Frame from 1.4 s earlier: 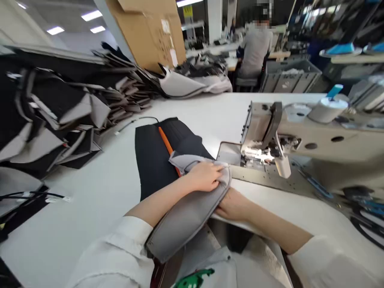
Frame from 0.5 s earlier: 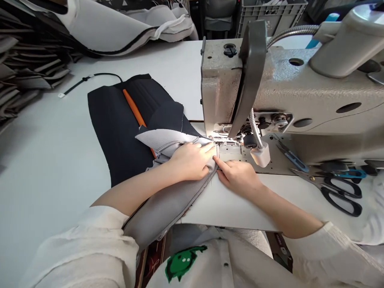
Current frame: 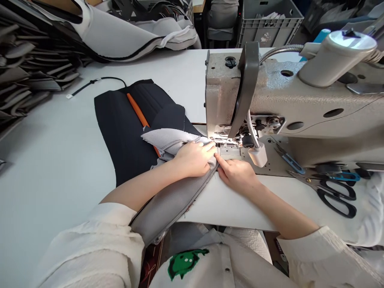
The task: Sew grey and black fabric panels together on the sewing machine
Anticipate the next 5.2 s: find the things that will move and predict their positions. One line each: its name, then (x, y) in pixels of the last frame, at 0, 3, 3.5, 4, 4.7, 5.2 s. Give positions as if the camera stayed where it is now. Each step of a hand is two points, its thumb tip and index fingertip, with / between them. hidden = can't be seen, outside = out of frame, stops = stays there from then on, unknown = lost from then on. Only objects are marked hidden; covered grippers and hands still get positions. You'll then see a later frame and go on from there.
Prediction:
long white strip with black edge: hidden outside (195, 238) (181, 221) (208, 224) (204, 223)
right hand: (221, 167)/(216, 155) outside/(358, 264) (180, 278)/outside (221, 174)/(216, 163) (221, 177)/(219, 177) (219, 178)/(219, 178)

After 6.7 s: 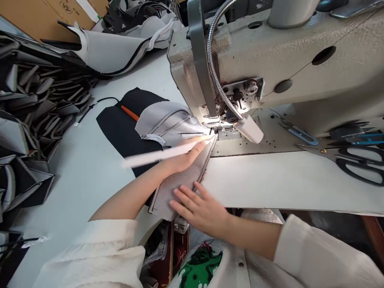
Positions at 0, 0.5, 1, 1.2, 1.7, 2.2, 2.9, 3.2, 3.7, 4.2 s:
black fabric panel with orange stripe and grey backing: (156, 140) (155, 141) (153, 158) (151, 152) (154, 142) (149, 134) (146, 131) (146, 128) (145, 118) (128, 114)
long white strip with black edge: (168, 152) (198, 180) (216, 170) (217, 164) (213, 149) (212, 143) (214, 140) (214, 139) (213, 136) hidden
left hand: (205, 144)/(212, 139) (210, 165)/(214, 149) (215, 166)/(218, 148) (216, 163)/(219, 146) (211, 159)/(216, 147) (210, 151)/(214, 142) (213, 147)/(216, 146) (211, 146)/(213, 147) (207, 135)/(211, 135) (206, 130)/(204, 136)
right hand: (185, 212)/(174, 199) (176, 207)/(175, 206) (213, 208)/(206, 205) (217, 199)/(211, 198) (215, 176)/(207, 172) (212, 176)/(210, 158) (222, 157)/(215, 153) (221, 159)/(214, 151) (215, 158)/(211, 147) (216, 158)/(210, 152)

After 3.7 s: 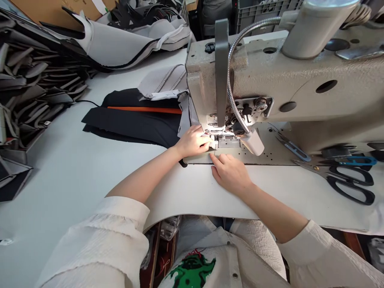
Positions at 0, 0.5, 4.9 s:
black fabric panel with orange stripe and grey backing: (147, 118) (130, 112) (103, 152)
left hand: (208, 141)/(211, 142) (207, 136)/(204, 141) (150, 168)/(146, 152)
right hand: (214, 165)/(211, 154) (215, 165)/(208, 159) (162, 183)/(158, 178)

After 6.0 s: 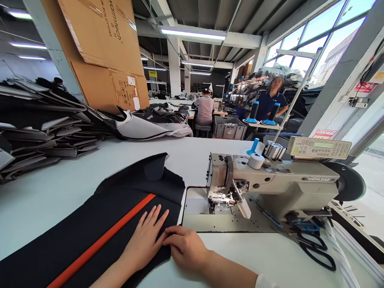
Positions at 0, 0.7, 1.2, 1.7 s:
black fabric panel with orange stripe and grey backing: (111, 228) (134, 208) (108, 204) (92, 204)
right hand: (173, 246)/(160, 245) (174, 239)/(165, 238) stops

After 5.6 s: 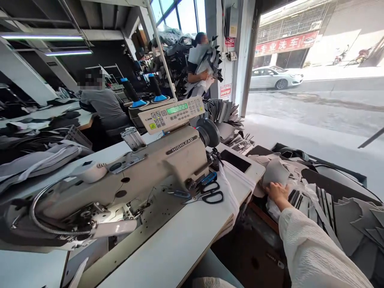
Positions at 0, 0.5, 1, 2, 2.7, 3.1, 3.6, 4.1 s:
grey fabric panel: (276, 172) (237, 207) outside outside outside outside outside outside

